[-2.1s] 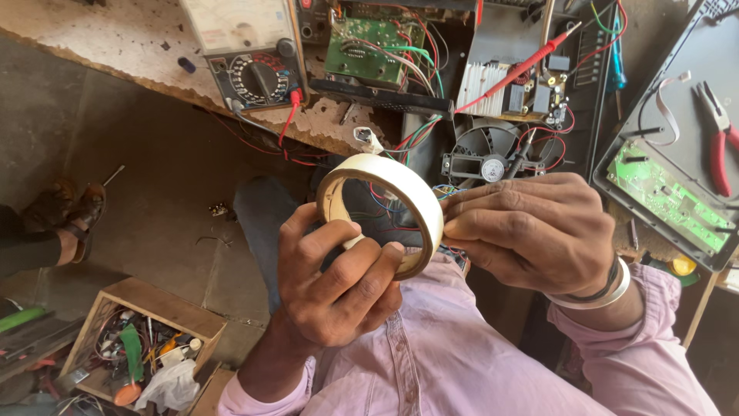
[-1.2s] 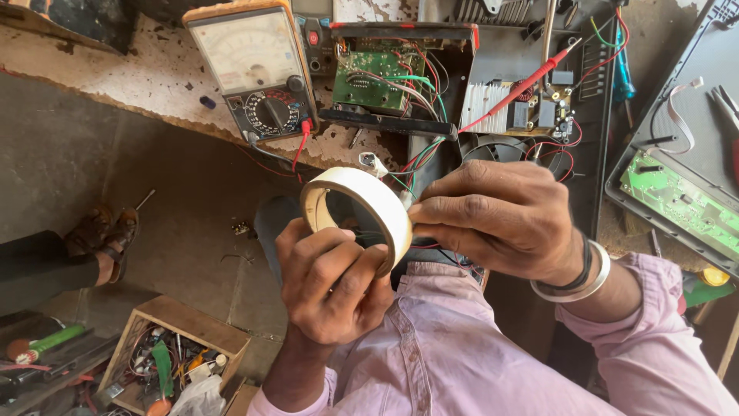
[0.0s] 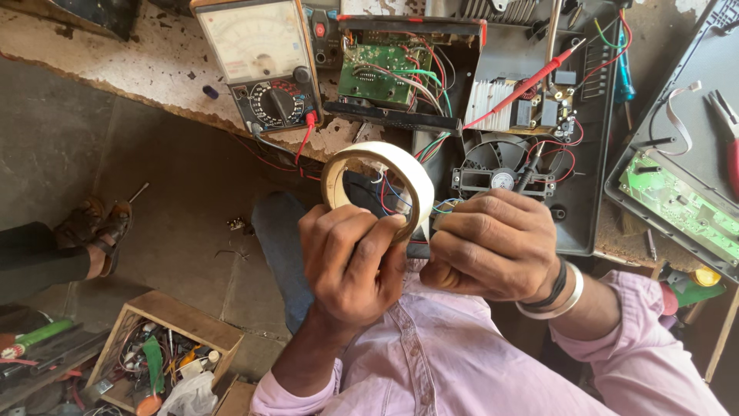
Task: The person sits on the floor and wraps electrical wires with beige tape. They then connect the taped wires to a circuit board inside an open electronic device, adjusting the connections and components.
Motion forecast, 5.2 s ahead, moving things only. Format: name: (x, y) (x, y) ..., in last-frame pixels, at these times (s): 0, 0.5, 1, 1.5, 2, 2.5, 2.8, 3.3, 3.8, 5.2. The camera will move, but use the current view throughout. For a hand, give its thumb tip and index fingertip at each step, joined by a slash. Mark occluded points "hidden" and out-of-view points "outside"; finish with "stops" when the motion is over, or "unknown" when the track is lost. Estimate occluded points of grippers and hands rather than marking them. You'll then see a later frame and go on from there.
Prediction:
beige tape roll: (376, 192) (382, 143) (511, 135) (499, 112) (480, 132) (481, 139) (479, 139) (485, 156) (493, 210) (511, 174)
taped wire connector: (382, 158) (382, 158) (382, 158) (396, 180) (456, 200) (466, 202) (471, 199) (458, 189) (474, 178) (477, 184)
left hand: (406, 230)/(394, 216) (384, 199)/(391, 183) (411, 179)/(426, 153) (386, 192)/(395, 156) (444, 215)/(414, 139) (448, 214)/(434, 149) (447, 208)/(445, 177) (433, 193)/(431, 186) (449, 184)/(443, 176) (468, 197)/(456, 183)
right hand: (429, 236)/(435, 237) (492, 293)/(488, 279) (494, 200)/(508, 180) (470, 165)/(496, 155) (465, 188)/(476, 164) (476, 197)/(478, 172) (481, 197)/(480, 174) (474, 211)/(491, 187) (486, 239)/(512, 241) (486, 196)/(486, 169)

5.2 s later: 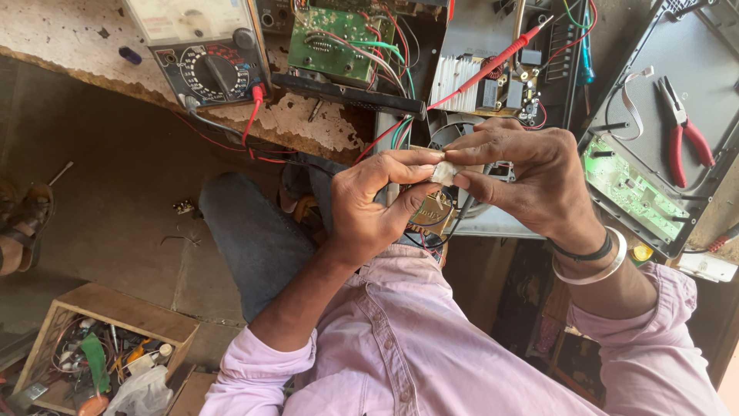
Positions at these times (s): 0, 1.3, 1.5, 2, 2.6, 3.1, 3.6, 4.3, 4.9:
beige tape roll: (479, 162) (465, 176) (457, 171) (456, 214) (447, 107) (441, 103) (471, 110) (455, 194) (475, 157)
taped wire connector: (443, 172) (434, 162) (429, 160) (437, 158) (433, 171) (429, 166) (437, 159) (435, 152) (424, 148)
left hand: (436, 187)/(423, 172) (420, 180)/(409, 166) (416, 173)/(406, 159) (425, 173)/(414, 166) (420, 175)/(413, 158) (424, 177)/(408, 156) (425, 180)/(420, 150) (427, 164)/(418, 134) (425, 172)/(424, 131)
right hand: (454, 185)/(454, 156) (434, 198)/(451, 168) (427, 214)/(444, 199) (422, 256)/(436, 234) (467, 167)/(425, 122) (439, 193)/(447, 133) (435, 180)/(468, 146) (416, 234)/(458, 231) (446, 203)/(463, 185)

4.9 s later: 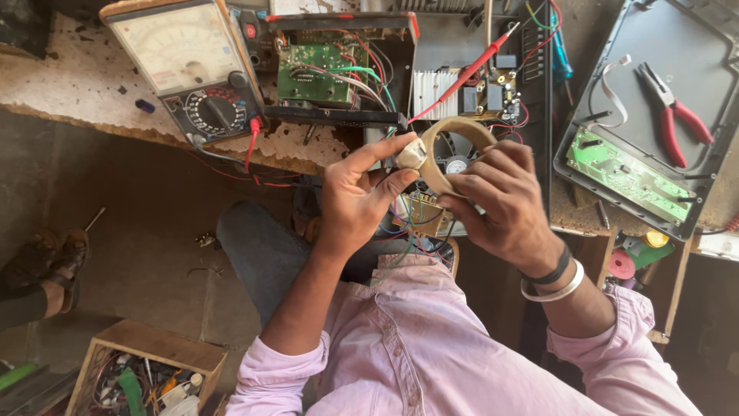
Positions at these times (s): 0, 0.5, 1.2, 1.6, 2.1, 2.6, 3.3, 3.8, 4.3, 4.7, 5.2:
beige tape roll: (458, 157) (462, 187) (443, 186) (451, 111) (450, 98) (479, 117) (472, 139) (468, 155) (468, 172) (470, 192) (447, 209)
taped wire connector: (411, 154) (424, 153) (441, 149) (422, 165) (441, 159) (423, 124) (445, 133) (422, 135) (425, 133) (439, 135) (441, 144)
left hand: (414, 175)/(410, 138) (411, 175)/(412, 143) (419, 168)/(426, 153) (423, 169)/(394, 129) (438, 172)/(403, 111) (430, 130)/(424, 104) (451, 152)/(450, 106) (438, 147)/(423, 119) (428, 142)/(417, 122) (433, 144)/(423, 128) (440, 158)/(434, 131)
right hand: (436, 202)/(450, 184) (444, 228)/(460, 212) (449, 198)/(443, 205) (499, 116)/(414, 70) (449, 159)/(447, 132) (446, 172)/(471, 160) (452, 173)/(456, 77) (463, 186)/(441, 128) (451, 208)/(447, 148) (459, 225)/(461, 154) (478, 184)/(463, 156)

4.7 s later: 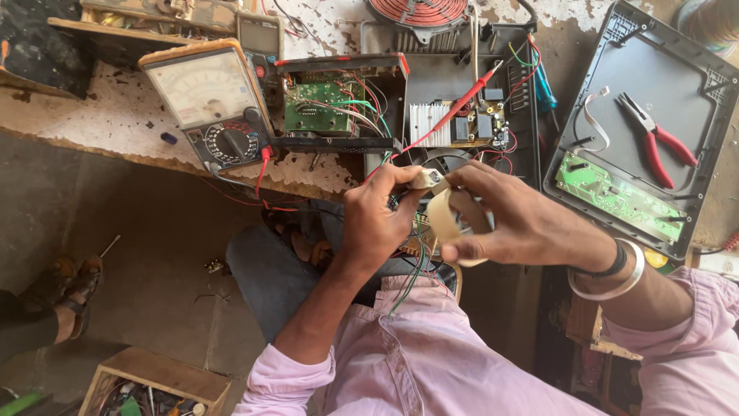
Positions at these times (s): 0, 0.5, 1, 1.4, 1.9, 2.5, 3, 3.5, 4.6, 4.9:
beige tape roll: (458, 226) (442, 239) (455, 154) (440, 135) (433, 150) (411, 158) hidden hidden (546, 107) (546, 107)
taped wire connector: (427, 178) (432, 183) (434, 182) (436, 180) (413, 180) (374, 161) (391, 156) (391, 152) (324, 207) hidden
left hand: (422, 186)/(412, 173) (430, 198)/(422, 175) (434, 203)/(427, 188) (425, 201)/(403, 169) (424, 192)/(435, 158) (425, 171)/(409, 144) (432, 160)/(411, 141) (420, 165)/(403, 149) (297, 231)/(303, 197) (227, 364)/(226, 345)
right hand: (450, 256)/(449, 194) (465, 219)/(449, 195) (447, 206)/(430, 179) (449, 190)/(449, 161) (441, 201)/(449, 107) (443, 193)/(431, 129) (444, 181)/(437, 142) (431, 172)/(429, 147) (499, 190)/(484, 151) (300, 268)/(320, 227)

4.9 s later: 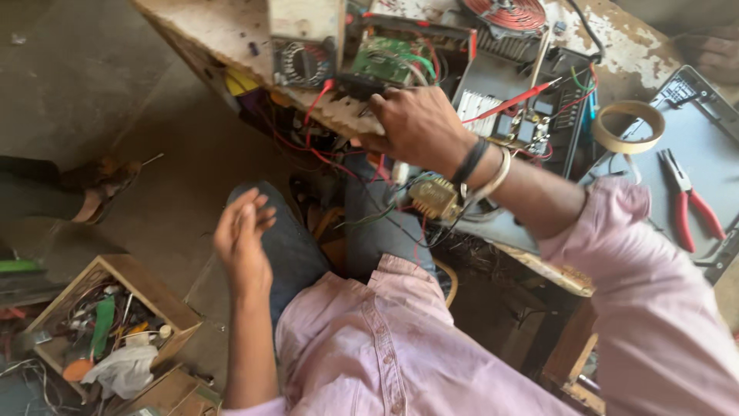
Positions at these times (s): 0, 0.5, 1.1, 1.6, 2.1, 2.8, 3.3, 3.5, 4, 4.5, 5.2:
left hand: (246, 211)/(250, 198) (216, 305)/(219, 304) (233, 293)/(239, 288) (243, 292)/(244, 295) (243, 294)/(246, 305) (266, 305)/(265, 317) (267, 293)/(267, 315) (261, 288)/(266, 306) (251, 280)/(255, 293) (245, 303)/(250, 312) (341, 197)/(342, 184)
right hand: (355, 138)/(386, 115) (404, 113)/(394, 111) (412, 147)/(410, 142) (467, 178)/(468, 164) (405, 303)/(407, 306) (411, 277)/(404, 262) (405, 279)/(413, 258) (410, 267)/(420, 249) (420, 270)/(428, 276) (439, 258)/(446, 259) (434, 321)/(434, 319)

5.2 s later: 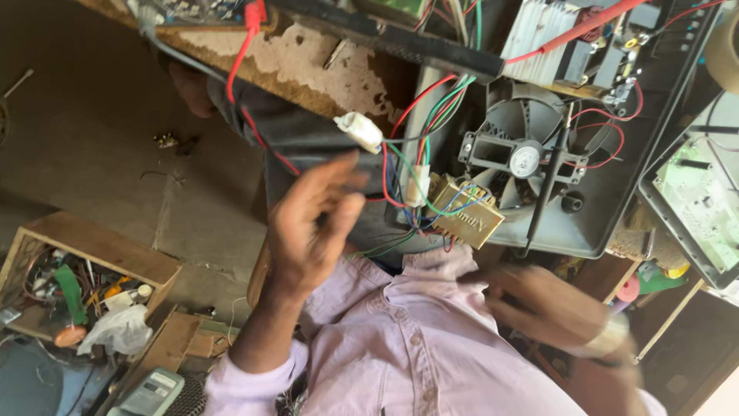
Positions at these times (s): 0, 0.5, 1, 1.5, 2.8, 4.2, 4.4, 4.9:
taped wire connector: (360, 131) (370, 121) (352, 128) (352, 131) (422, 181) (421, 193) stops
brass-coloured transformer: (464, 211) (464, 207) (464, 208) (467, 209) (575, 8) (583, 162) (582, 150) (573, 155)
open black device with green circuit board: (398, 23) (398, 23) (398, 23) (398, 23) (398, 23) (428, 23) (440, 33) (456, 8)
left hand: (354, 199)/(349, 162) (373, 157)/(357, 111) (365, 149)/(375, 125) (368, 156)/(378, 134) (456, 170)/(443, 141) (433, 123)/(449, 94) (442, 131)/(465, 107) (434, 127)/(468, 85)
right hand: (488, 310)/(483, 297) (449, 244)/(464, 161) (458, 239)/(468, 165) (461, 243)/(469, 166) (576, 68)/outside (578, 208)/(591, 132) (573, 199)/(589, 123) (564, 202)/(578, 125)

